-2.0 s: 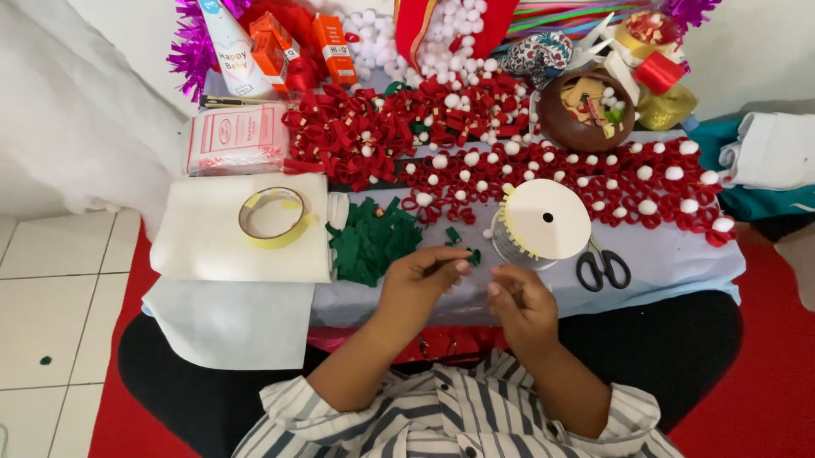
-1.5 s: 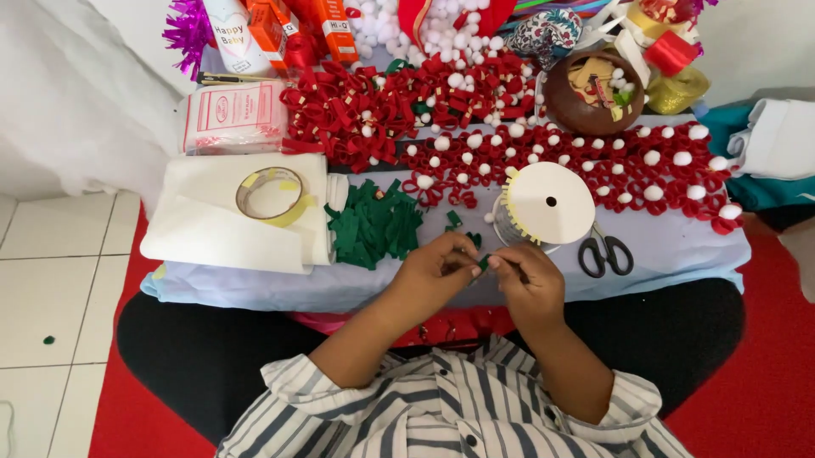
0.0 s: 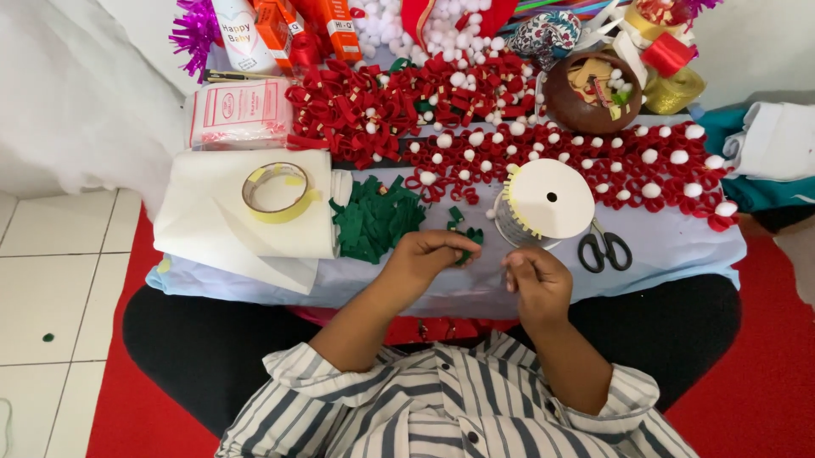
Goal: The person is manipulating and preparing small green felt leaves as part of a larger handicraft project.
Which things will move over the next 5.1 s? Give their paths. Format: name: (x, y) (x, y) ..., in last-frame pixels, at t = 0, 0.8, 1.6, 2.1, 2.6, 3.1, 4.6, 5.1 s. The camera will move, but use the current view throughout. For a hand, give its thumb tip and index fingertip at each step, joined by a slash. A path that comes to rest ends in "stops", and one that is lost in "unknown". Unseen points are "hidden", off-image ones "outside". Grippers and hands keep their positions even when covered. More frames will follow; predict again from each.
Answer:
small green felt strip: (466, 257) (483, 257) (485, 257) (483, 257) (484, 257) (476, 250) (484, 262) (480, 259)
left hand: (456, 253)/(475, 247) (472, 265)/(482, 260) (475, 263)/(479, 256) (475, 260)/(476, 244) (475, 260)/(478, 240) (469, 251)/(474, 245) (475, 262)/(480, 245) (471, 258)/(477, 240)
right hand: (516, 252)/(503, 267) (493, 257)/(487, 256) (496, 255)/(490, 254) (493, 256)/(488, 255) (495, 257)/(494, 255) (534, 232)/(540, 236) (494, 255)/(485, 259) (493, 258)/(483, 261)

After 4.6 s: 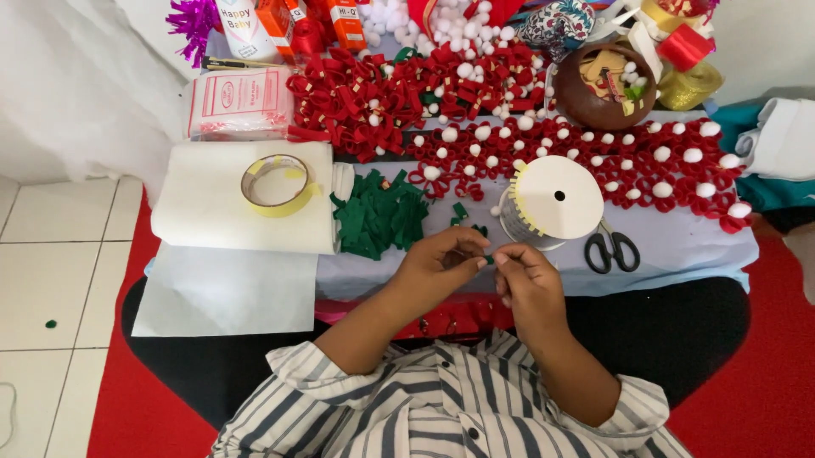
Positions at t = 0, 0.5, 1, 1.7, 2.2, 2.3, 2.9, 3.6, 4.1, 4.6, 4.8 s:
small green felt strip: (489, 260) (485, 256) (485, 256) (488, 256) (486, 255) (486, 255) (487, 253) (477, 225) (469, 219) stops
left hand: (481, 261)/(487, 244) (478, 256)/(484, 239) (477, 258)/(482, 236) (479, 258)/(484, 233) (478, 257)/(484, 231) (479, 258)/(484, 232) (479, 258)/(485, 234) (464, 236)/(479, 226) (428, 202)/(412, 196) (404, 199)/(410, 195) (401, 202)/(416, 199)

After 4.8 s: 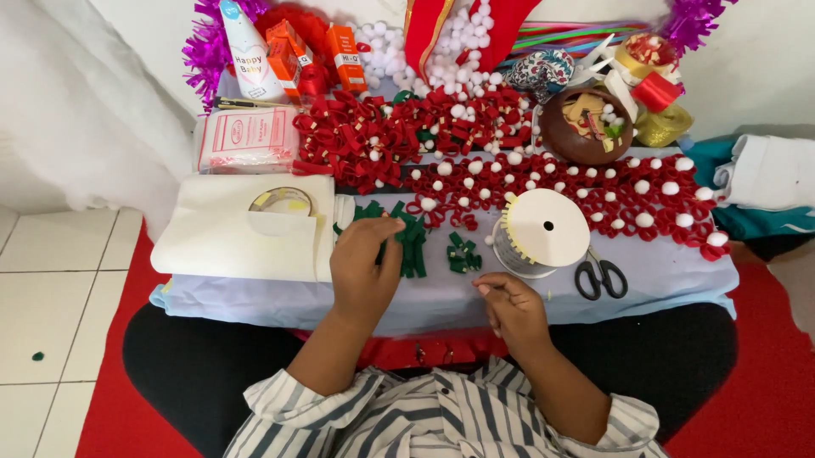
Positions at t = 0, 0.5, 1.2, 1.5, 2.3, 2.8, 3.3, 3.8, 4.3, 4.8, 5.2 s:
small green felt strip: (397, 229) (463, 274) (459, 276) (459, 276) (461, 276) (462, 275) (462, 271) (465, 270) (466, 267) (469, 281) (469, 280)
left hand: (395, 229)/(410, 227) (454, 273)/(469, 266) (456, 270)/(467, 260) (455, 271)/(467, 263) (458, 270)/(469, 261) (454, 269)/(469, 263) (459, 270)/(467, 258) (463, 268)/(467, 255) (467, 270)/(469, 248) (464, 274)/(471, 264) (465, 277)/(474, 266)
right hand: (485, 288)/(476, 283) (503, 281)/(494, 278) (524, 258)/(528, 263) (537, 255)/(535, 261) (528, 257)/(529, 263) (534, 255)/(534, 263) (495, 289)/(496, 297) (481, 295)/(475, 295) (480, 292)/(472, 290) (488, 291)/(475, 287) (487, 289)/(475, 283)

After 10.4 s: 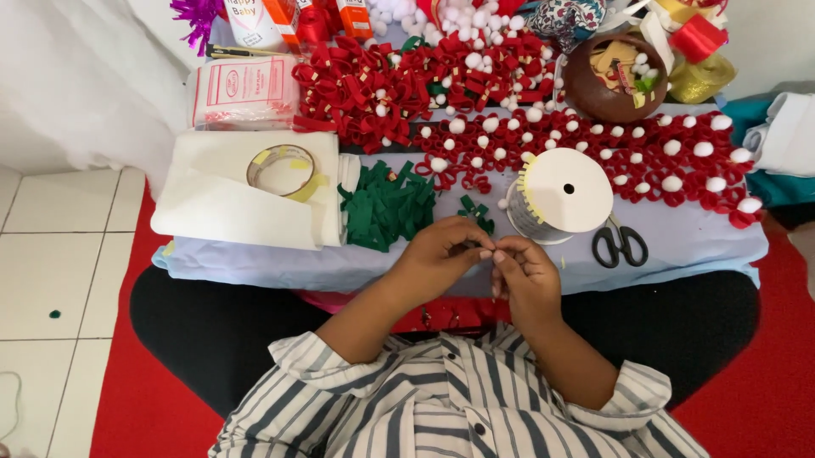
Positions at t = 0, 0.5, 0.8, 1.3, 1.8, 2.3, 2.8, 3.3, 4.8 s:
left hand: (486, 250)/(493, 247) (486, 251)/(492, 251) (485, 253)/(491, 253) (487, 262)/(492, 254) (486, 267)/(490, 257) (485, 265)/(482, 259) (484, 255)/(486, 253) (490, 267)/(495, 261) (470, 232)/(475, 226)
right hand: (500, 253)/(497, 246) (496, 254)/(496, 250) (495, 251)/(492, 251) (491, 261)/(494, 250) (500, 260)/(500, 242) (500, 264)/(495, 258) (497, 262)/(496, 255) (507, 246)/(516, 244) (501, 250)/(500, 239)

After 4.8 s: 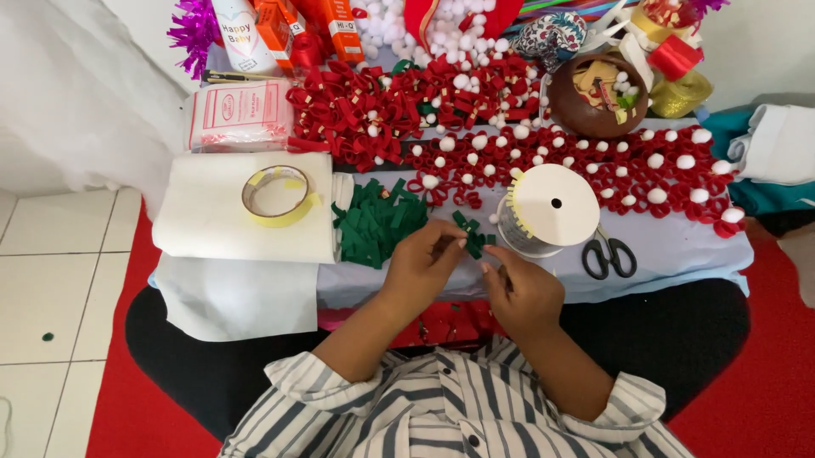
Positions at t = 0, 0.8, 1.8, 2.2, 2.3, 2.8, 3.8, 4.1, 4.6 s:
small green felt strip: (474, 248) (480, 267) (480, 263) (475, 259) stops
left hand: (460, 243)/(464, 238) (471, 265)/(479, 260) (469, 251)/(479, 256) (467, 251)/(473, 252) (465, 252)/(470, 252) (468, 256)/(472, 252) (469, 266)/(474, 258) stops
right hand: (490, 260)/(489, 249) (482, 265)/(486, 260) (480, 265)/(485, 255) (481, 267)/(483, 255) (480, 267)/(482, 255) (477, 268)/(481, 254) (509, 248)/(523, 253) (523, 229)/(531, 236) (530, 228)/(530, 237)

